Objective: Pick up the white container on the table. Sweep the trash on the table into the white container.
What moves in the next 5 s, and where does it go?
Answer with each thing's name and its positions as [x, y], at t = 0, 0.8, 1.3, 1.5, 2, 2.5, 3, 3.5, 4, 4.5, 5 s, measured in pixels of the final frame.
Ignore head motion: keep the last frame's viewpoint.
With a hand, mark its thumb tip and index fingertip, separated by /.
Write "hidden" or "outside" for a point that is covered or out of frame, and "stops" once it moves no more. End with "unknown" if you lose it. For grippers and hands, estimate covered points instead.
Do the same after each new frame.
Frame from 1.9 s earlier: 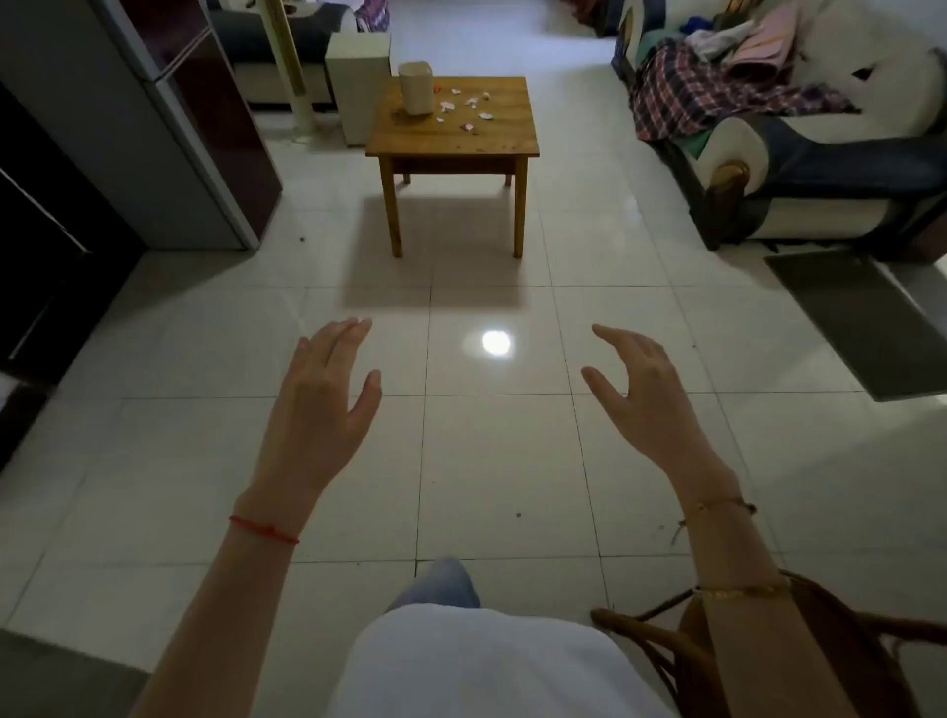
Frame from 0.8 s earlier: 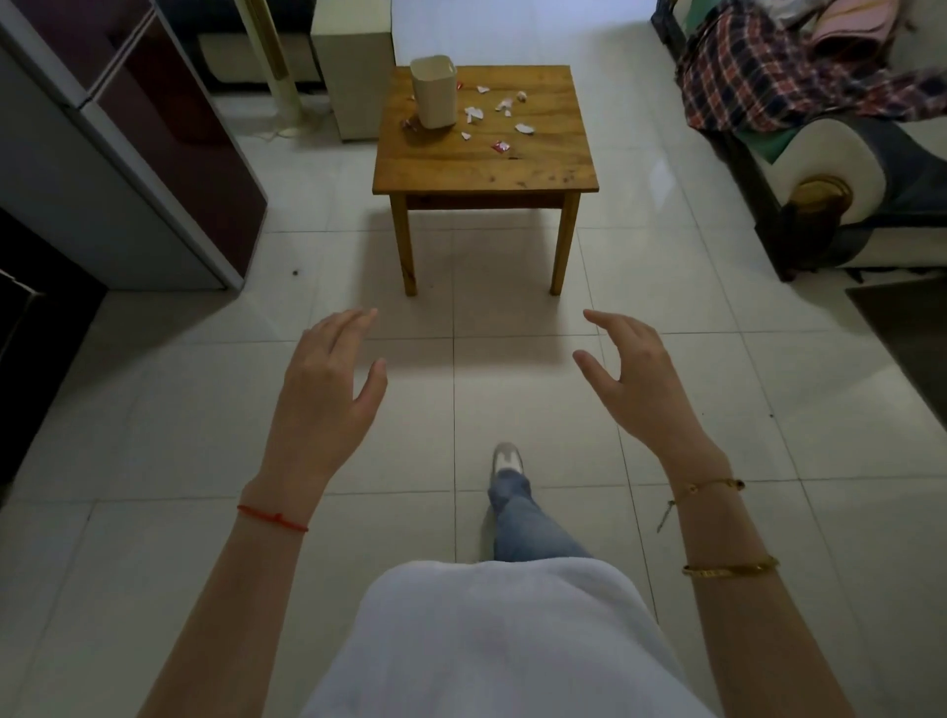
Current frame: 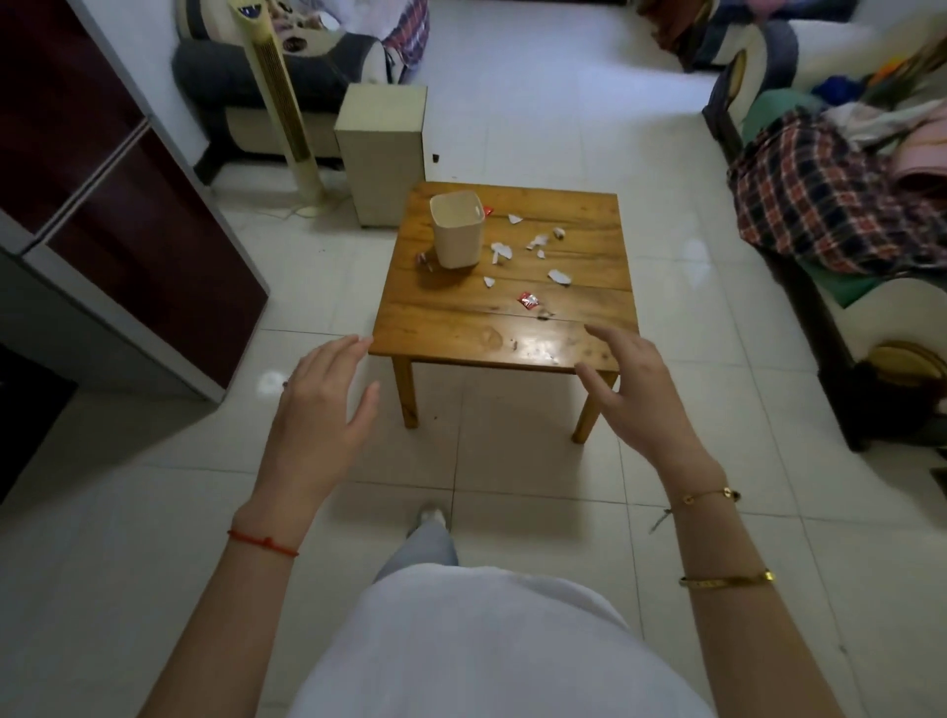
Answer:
white plastic container: [457, 228] [457, 228] [457, 228] [457, 228] [457, 228] [464, 246] [504, 326] [525, 387] [517, 396] [503, 398] [505, 393]
red and white candy wrapper: [528, 301] [528, 301] [528, 301] [528, 301] [528, 301] [528, 301] [528, 301] [528, 301] [514, 319] [509, 409] [509, 409]
left hand: [370, 386]/[365, 339] [413, 183]/[414, 166] [438, 199]/[426, 190] [443, 214]/[424, 209] [438, 222]/[436, 219] [442, 234]/[435, 225] [480, 317]/[475, 306] [501, 381]/[501, 372] [494, 389]/[492, 380] [487, 391]/[486, 384] [483, 387]/[482, 380]
right hand: [580, 365]/[587, 329] [523, 192]/[533, 179] [519, 191]/[525, 181] [513, 204]/[518, 196] [507, 222]/[513, 212] [525, 236]/[529, 229] [551, 274]/[550, 264] [538, 299]/[535, 287] [523, 326]/[519, 313] [515, 358]/[503, 352] [490, 290]/[487, 277]

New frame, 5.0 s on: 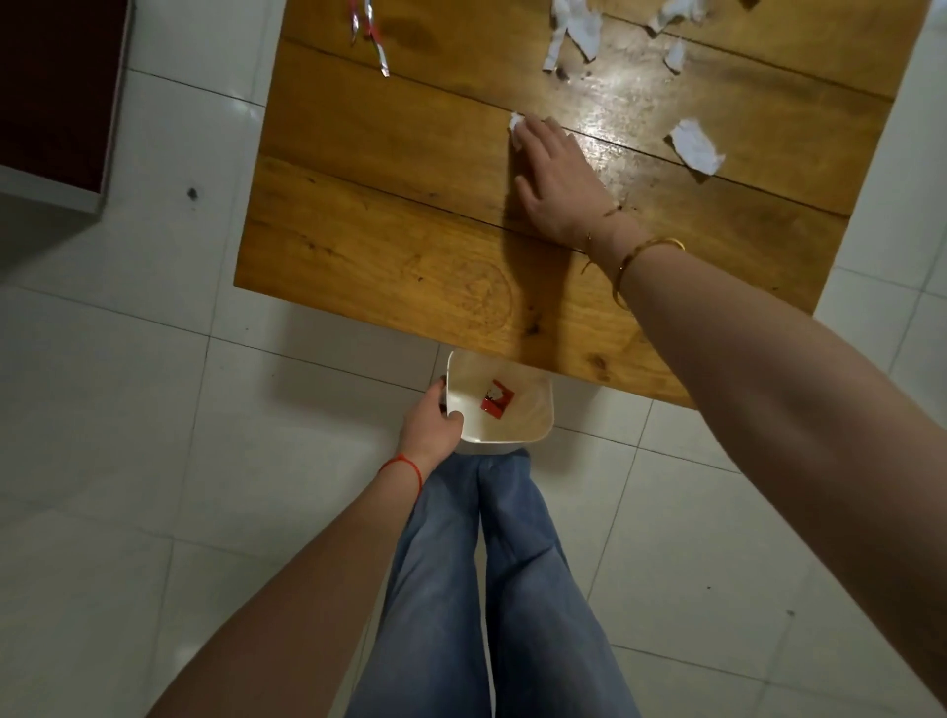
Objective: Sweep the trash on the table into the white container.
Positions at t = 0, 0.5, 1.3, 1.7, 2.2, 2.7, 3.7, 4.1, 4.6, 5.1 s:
white plastic container: [500, 400] [490, 406] [588, 482] [827, 548] outside outside outside outside [902, 207] [907, 193]
small white paper scrap: [516, 126] [480, 347] hidden hidden hidden hidden hidden hidden hidden hidden
flat white paper piece: [695, 147] [695, 147] [695, 147] [695, 147] [695, 147] [695, 147] [695, 147] [695, 147] [691, 149] [844, 191]
left hand: [453, 414]/[460, 379] [457, 419]/[462, 384] [529, 487]/[522, 412] [747, 537]/[734, 438] outside outside outside outside/[927, 230] [913, 253]/[846, 260] [918, 236]/[851, 242]
right hand: [521, 177]/[524, 125] [503, 388]/[485, 347] [704, 527]/[726, 476] outside outside outside outside [915, 50]/[845, 40] [768, 128]/[708, 122] [928, 155]/[861, 173]

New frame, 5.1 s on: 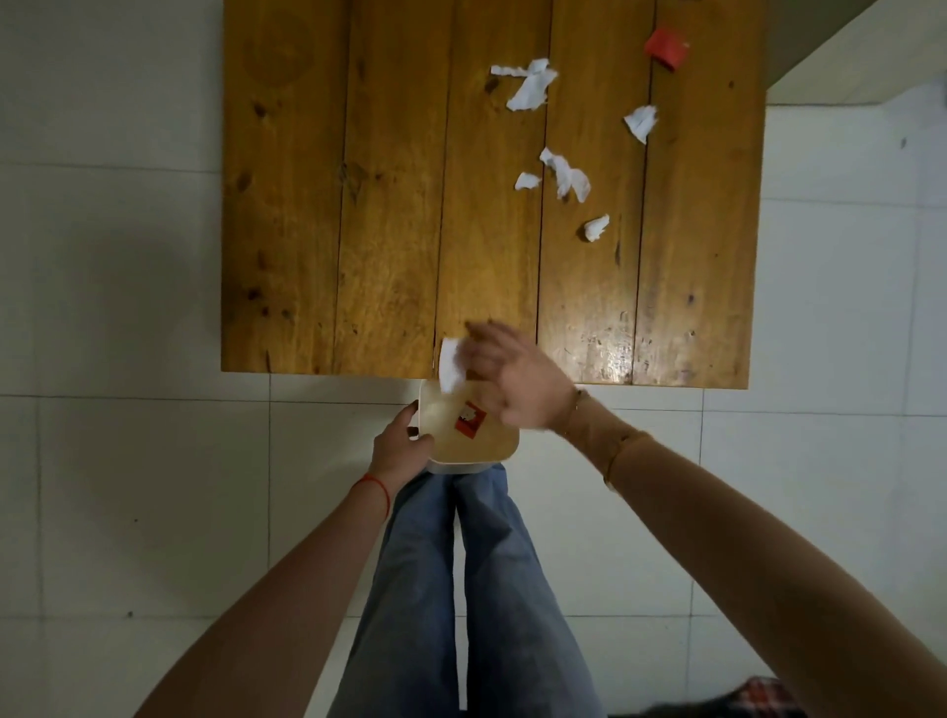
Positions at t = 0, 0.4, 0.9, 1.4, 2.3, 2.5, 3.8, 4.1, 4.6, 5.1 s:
white plastic container: [468, 425] [492, 424] [501, 428] [498, 425] [480, 426] [481, 424] [529, 551] [698, 629] outside outside
long twisted paper scrap: [565, 175] [565, 175] [565, 175] [560, 168] [469, 379] hidden hidden hidden hidden hidden
tiny white paper scrap: [527, 181] [527, 181] [527, 181] [527, 181] [527, 181] [467, 217] hidden hidden hidden hidden
left hand: [427, 438]/[423, 404] [451, 437]/[449, 404] [463, 442]/[457, 409] [458, 441]/[448, 404] [446, 444]/[438, 408] [442, 441]/[429, 407] [451, 570]/[468, 502] [646, 624]/[646, 558] outside outside
right hand: [478, 394]/[464, 363] [565, 291]/[581, 237] [521, 401]/[506, 350] [551, 233]/[563, 183] [485, 372]/[464, 326] [472, 266]/[467, 216] [619, 585]/[643, 530] [803, 666]/[823, 603] outside outside

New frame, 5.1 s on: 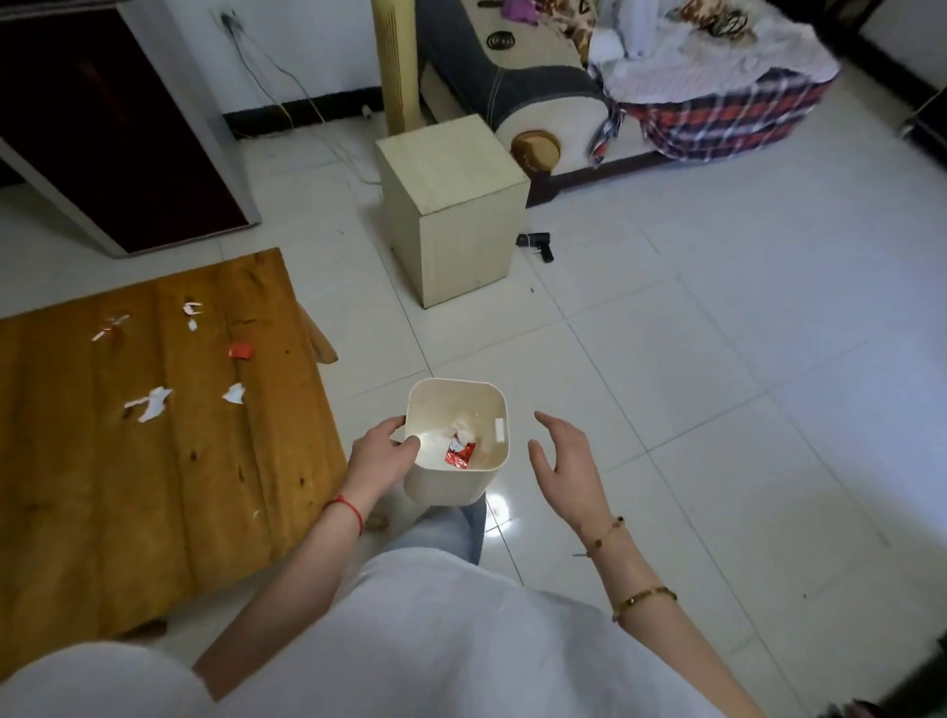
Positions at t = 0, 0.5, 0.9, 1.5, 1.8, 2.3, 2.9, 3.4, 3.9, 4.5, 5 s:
white plastic container: [456, 437] [403, 282] [349, 263] [330, 293] [340, 320] [337, 343] [336, 346] [339, 345] [340, 313] [308, 241] [247, 145]
plain red candy wrapper: [240, 351] [240, 351] [240, 351] [240, 351] [240, 351] [268, 363] [132, 242] stops
left hand: [412, 440]/[407, 416] [373, 294]/[359, 284] [334, 281]/[322, 287] [339, 311]/[323, 329] [350, 334]/[338, 355] [344, 356]/[338, 377] [344, 360]/[335, 381] [350, 352]/[340, 373] [350, 325]/[336, 347] [316, 257]/[294, 277] [253, 157]/[237, 176]
right hand: [533, 441]/[538, 413] [464, 244]/[461, 232] [373, 203]/[362, 198] [276, 245]/[257, 249] [251, 303]/[226, 309] [280, 333]/[259, 345] [244, 368]/[216, 381] [341, 332]/[337, 349] [327, 281]/[311, 286] [310, 200]/[295, 202] [257, 106]/[243, 109]

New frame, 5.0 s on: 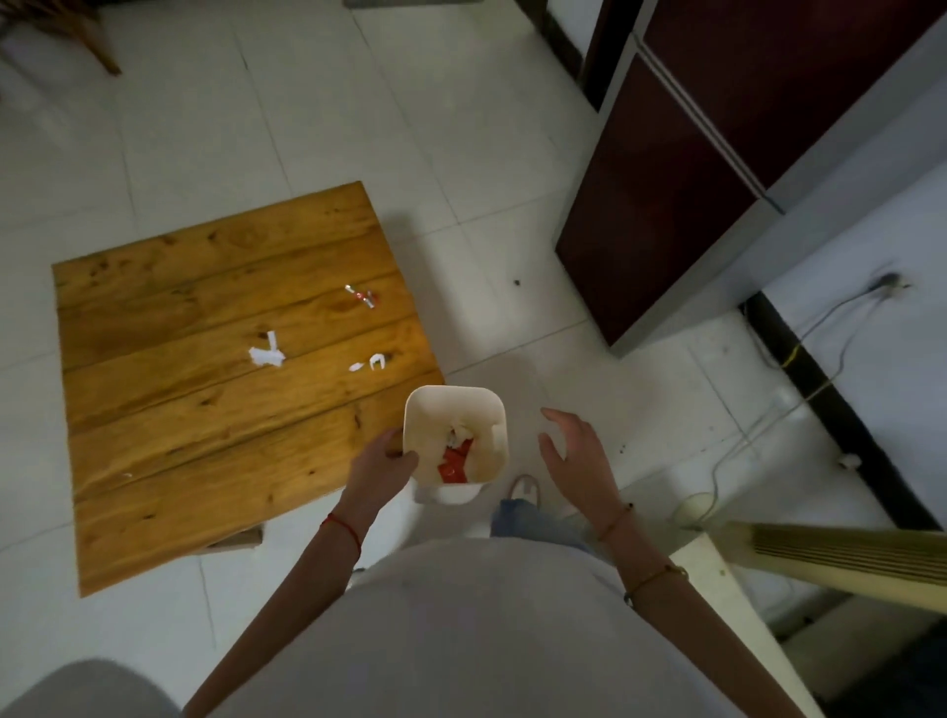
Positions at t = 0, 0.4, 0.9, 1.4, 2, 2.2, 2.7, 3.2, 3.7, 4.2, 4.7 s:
white plastic container: [456, 440] [541, 343] [511, 253] [448, 188] [444, 219] [448, 243] [444, 282] [435, 294] [435, 298] [439, 308] [443, 310]
red and silver wrapper strip: [365, 299] [365, 299] [365, 299] [365, 299] [365, 299] [365, 299] [366, 297] [433, 304] stops
left hand: [414, 460]/[410, 432] [509, 360]/[490, 342] [488, 269]/[463, 265] [441, 211]/[415, 212] [460, 230]/[441, 253] [467, 252]/[450, 278] [459, 291]/[449, 311] [450, 301]/[440, 323] [450, 309]/[440, 330] [453, 320]/[446, 342] [454, 318]/[445, 340]
right hand: [542, 435]/[544, 413] [621, 338]/[617, 322] [570, 223]/[561, 211] [470, 143]/[454, 137] [403, 156]/[382, 162] [384, 200]/[360, 207] [373, 282]/[348, 290] [438, 279]/[422, 297] [390, 294]/[365, 303] [383, 327]/[360, 342] [431, 311]/[418, 334]

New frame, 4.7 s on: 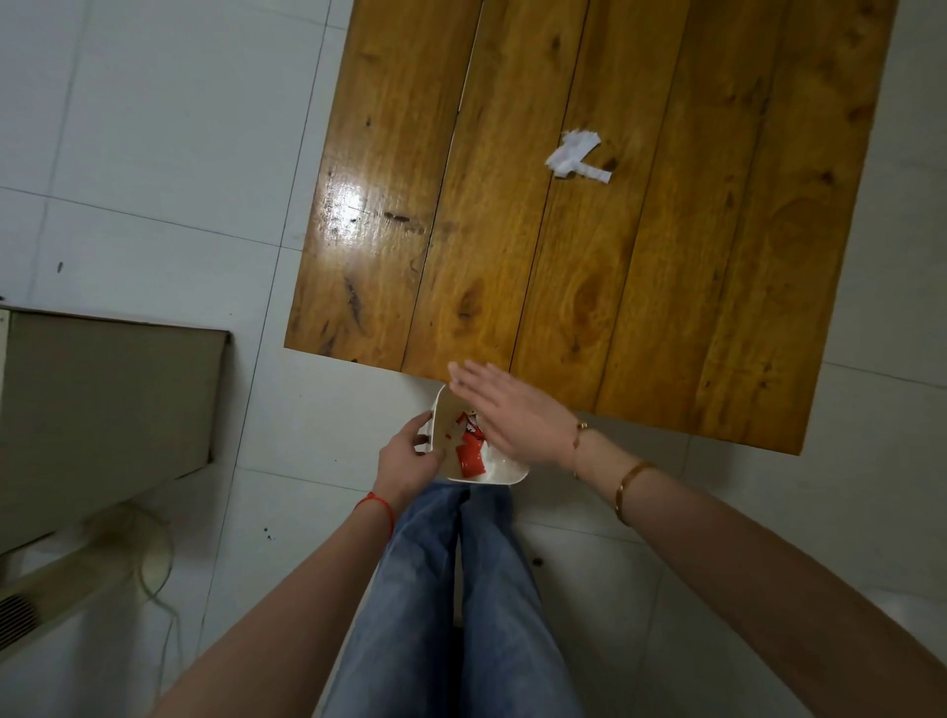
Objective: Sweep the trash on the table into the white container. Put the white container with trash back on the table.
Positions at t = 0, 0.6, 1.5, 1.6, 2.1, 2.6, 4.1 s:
white plastic container: [473, 440] [508, 438] [503, 437] [504, 441] [520, 468] [577, 394] [518, 81]
large torn white paper with tail: [576, 155] [576, 155] [493, 407] [491, 435] [506, 277] stops
left hand: [445, 447]/[432, 413] [476, 440]/[459, 409] [472, 446]/[457, 415] [471, 456]/[457, 423] [478, 496]/[457, 447] [506, 428]/[490, 359] [463, 86]/[444, 57]
right hand: [477, 420]/[453, 378] [572, 234]/[580, 194] [504, 451]/[489, 423] [503, 468]/[490, 442] [576, 483]/[578, 455] [650, 430]/[626, 431] [570, 113]/[585, 113]

